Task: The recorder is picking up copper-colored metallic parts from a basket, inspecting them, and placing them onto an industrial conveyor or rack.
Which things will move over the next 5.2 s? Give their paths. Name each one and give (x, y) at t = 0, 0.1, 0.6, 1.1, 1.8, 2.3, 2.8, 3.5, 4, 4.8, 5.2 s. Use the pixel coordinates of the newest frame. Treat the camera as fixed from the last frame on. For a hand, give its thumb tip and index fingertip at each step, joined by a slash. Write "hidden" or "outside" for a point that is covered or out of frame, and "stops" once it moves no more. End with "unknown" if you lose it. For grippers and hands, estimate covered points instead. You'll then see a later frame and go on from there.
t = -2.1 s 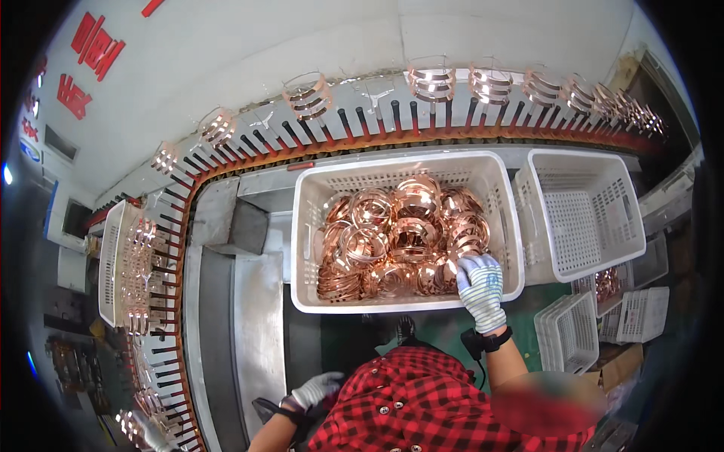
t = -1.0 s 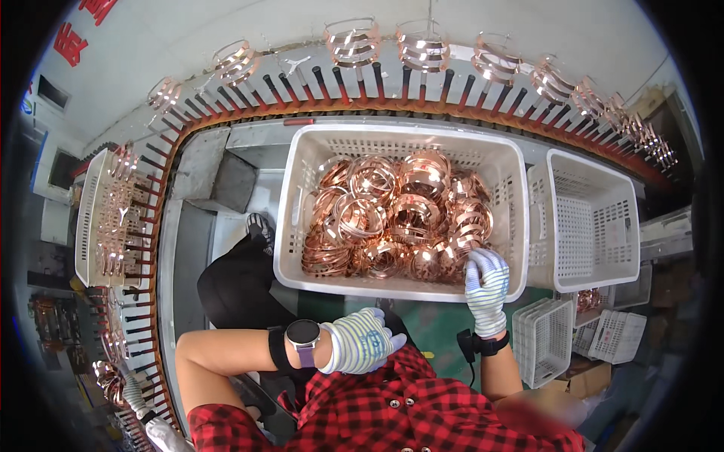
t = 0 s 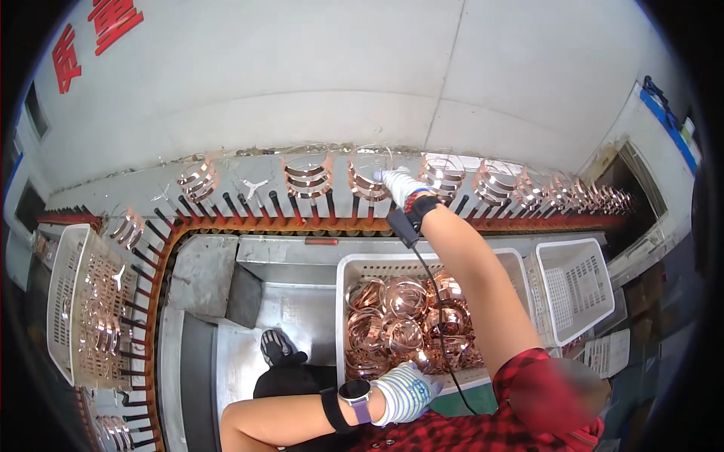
stack of shiny copper rings: (371, 177) (365, 170) (477, 167) (452, 182) (487, 191) (553, 191) (521, 196) (586, 200) (538, 193) (491, 338) (491, 338)
left hand: (423, 404)/(427, 387) (423, 407)/(428, 390) (408, 412)/(412, 394) (351, 386)/(375, 380) (370, 387)/(386, 371) (379, 380)/(390, 360) (375, 369)/(386, 349) (369, 342)/(376, 326) (372, 348)/(379, 328) (390, 391)/(399, 367) (386, 401)/(394, 378)
right hand: (372, 174)/(384, 173) (372, 162)/(380, 144) (469, 157)/(471, 163) (440, 164)/(444, 164) (494, 193)/(492, 188) (561, 179)/(560, 175) (537, 185)/(542, 175) (575, 211)/(578, 209) (550, 183)/(554, 168) (534, 311)/(542, 289) (521, 288)/(527, 285)

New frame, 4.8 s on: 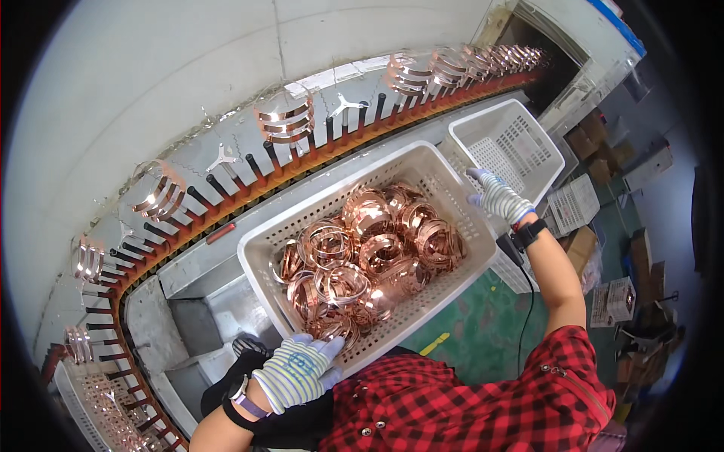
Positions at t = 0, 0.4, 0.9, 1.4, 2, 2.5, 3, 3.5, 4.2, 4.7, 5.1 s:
stack of shiny copper rings: (450, 68) (450, 68) (450, 68) (450, 68) (450, 68) (388, 43) (374, 86) (450, 38) (426, 57) (479, 66) (438, 72)
left hand: (340, 372)/(337, 341) (346, 378)/(342, 349) (353, 380)/(349, 355) (346, 375)/(344, 349) (332, 365)/(329, 336) (324, 366)/(324, 338) (312, 357)/(312, 328) (312, 352)/(314, 325) (308, 347)/(306, 321) (302, 340)/(298, 314) (300, 338)/(298, 312)
right hand: (468, 201)/(468, 174) (443, 178)/(450, 171) (438, 173)/(446, 165) (439, 172)/(448, 162) (329, 81)/(331, 97) (401, 30)/(395, 24) (394, 79)/(392, 83) (458, 41)/(454, 33) (445, 48)/(446, 39) (476, 93)/(483, 86) (448, 72)/(446, 77)

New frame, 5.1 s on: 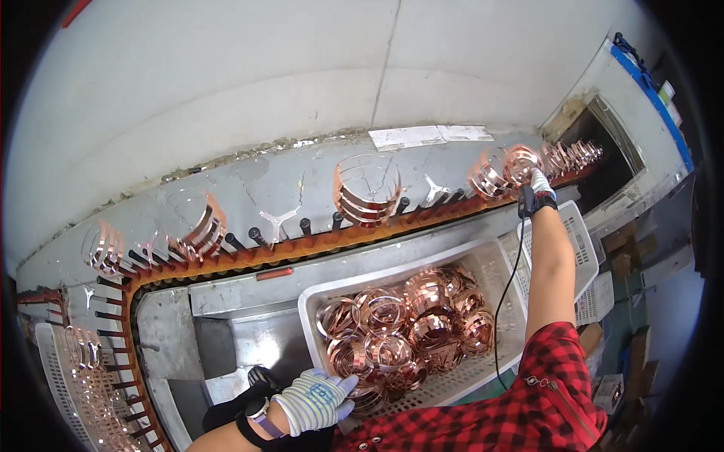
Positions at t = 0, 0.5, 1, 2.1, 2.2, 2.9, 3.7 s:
stack of shiny copper rings: (521, 165) (557, 178) (471, 283) stops
left hand: (351, 405)/(351, 378) (352, 421)/(352, 393) (368, 428)/(368, 401) (366, 429)/(367, 402) (366, 429)/(367, 403) (362, 417)/(365, 392) (352, 417)/(354, 389)
right hand: (528, 165)/(523, 168) (574, 174)/(570, 160) (507, 262)/(516, 241) (501, 264)/(511, 253) (500, 264)/(511, 254) (484, 156)/(466, 170) (511, 154)/(503, 156)

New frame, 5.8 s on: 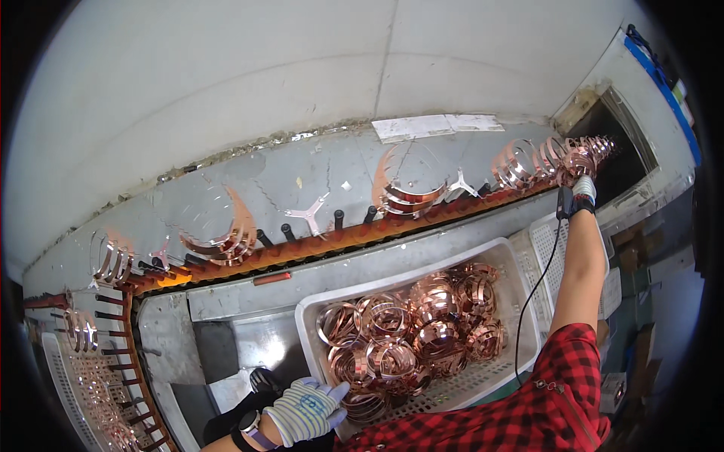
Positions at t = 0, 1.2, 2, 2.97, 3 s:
stack of shiny copper rings: (575, 165) (534, 329) (445, 362) stops
left hand: (344, 413)/(342, 386) (360, 438)/(363, 412) (369, 439)/(370, 414) (374, 440)/(379, 414) (373, 440)/(378, 414)
right hand: (576, 186)/(580, 181) (537, 293)/(524, 274) (511, 294)/(529, 271) (515, 286)/(524, 278) (515, 286)/(524, 278)

